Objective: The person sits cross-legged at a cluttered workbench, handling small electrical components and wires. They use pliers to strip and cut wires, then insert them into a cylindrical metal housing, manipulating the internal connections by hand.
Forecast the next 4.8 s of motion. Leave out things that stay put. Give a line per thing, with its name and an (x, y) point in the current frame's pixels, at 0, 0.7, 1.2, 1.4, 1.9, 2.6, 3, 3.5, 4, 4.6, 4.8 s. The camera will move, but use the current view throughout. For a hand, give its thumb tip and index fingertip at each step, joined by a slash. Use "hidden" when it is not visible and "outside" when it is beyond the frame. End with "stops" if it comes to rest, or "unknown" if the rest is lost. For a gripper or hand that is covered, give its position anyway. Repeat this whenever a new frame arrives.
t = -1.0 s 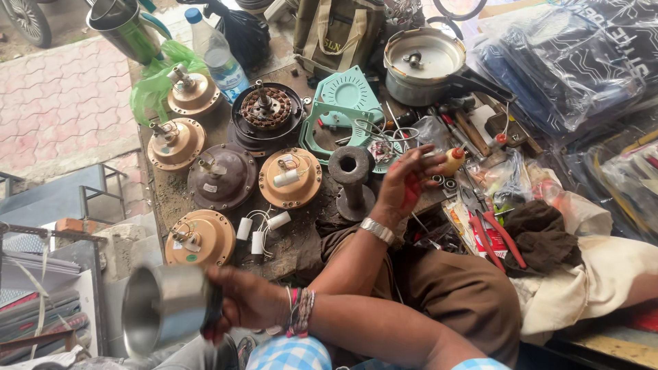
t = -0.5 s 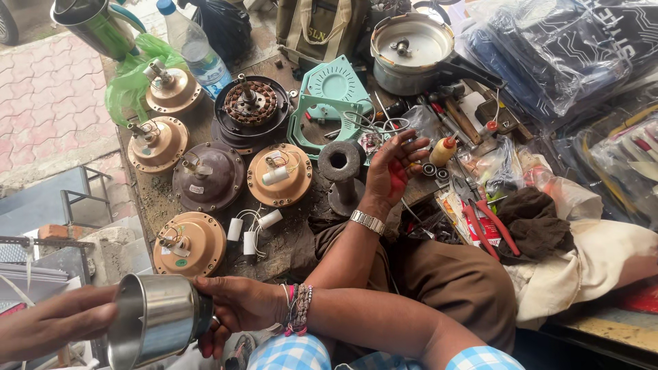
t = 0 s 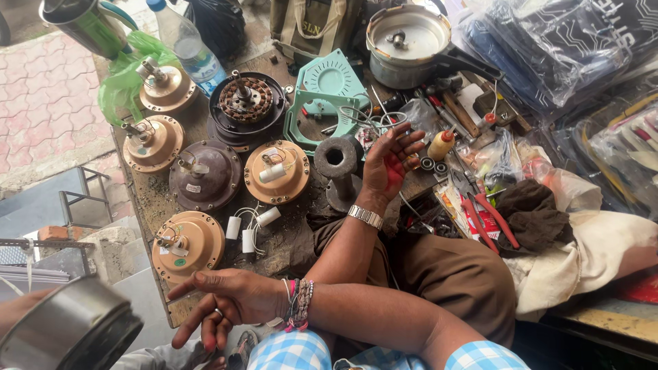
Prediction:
black round plastic housing: hidden (353, 152) (353, 152) (353, 152) (353, 152) (353, 152) (353, 152) (353, 152) (354, 152) (395, 134) (412, 121)
small green screwdriver: hidden (381, 179) (382, 186) (382, 187) (411, 170) (391, 160) stops
left hand: (389, 127)/(410, 120) (393, 209)/(394, 202) (384, 193)/(382, 195) (386, 213)/(385, 213) (393, 213)/(391, 211) (404, 204)/(393, 204) (400, 216)/(387, 208) (399, 217)/(384, 208) (395, 207)/(381, 205) (369, 127)/(385, 128) (411, 138)/(382, 114)
right hand: (202, 270)/(178, 299) (410, 176)/(406, 157) (414, 169)/(414, 164) (379, 181)/(381, 175) (410, 178)/(414, 167) (406, 173)/(405, 166) (405, 181)/(411, 176) (370, 180)/(351, 156) (366, 165)/(357, 162) (417, 139)/(411, 141) (428, 132)/(420, 147)

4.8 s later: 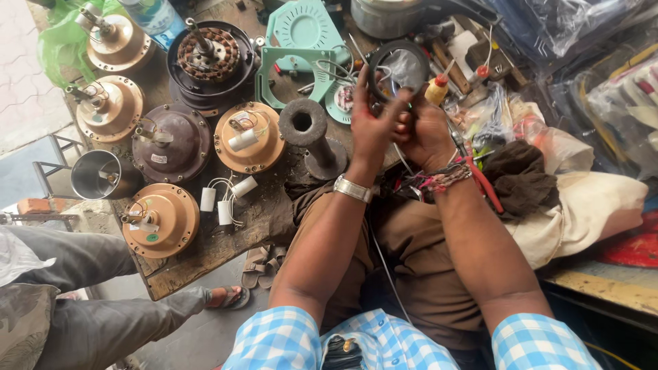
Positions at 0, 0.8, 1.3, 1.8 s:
black round plastic housing: (398, 72) (400, 72) (405, 60) (404, 46)
left hand: (395, 91)/(363, 64) (417, 102)/(380, 66) (394, 94)/(356, 70) (340, 96)/(346, 92)
right hand: (416, 85)/(406, 102) (417, 92)/(405, 94) (415, 87)/(410, 83) (391, 90)/(399, 64)

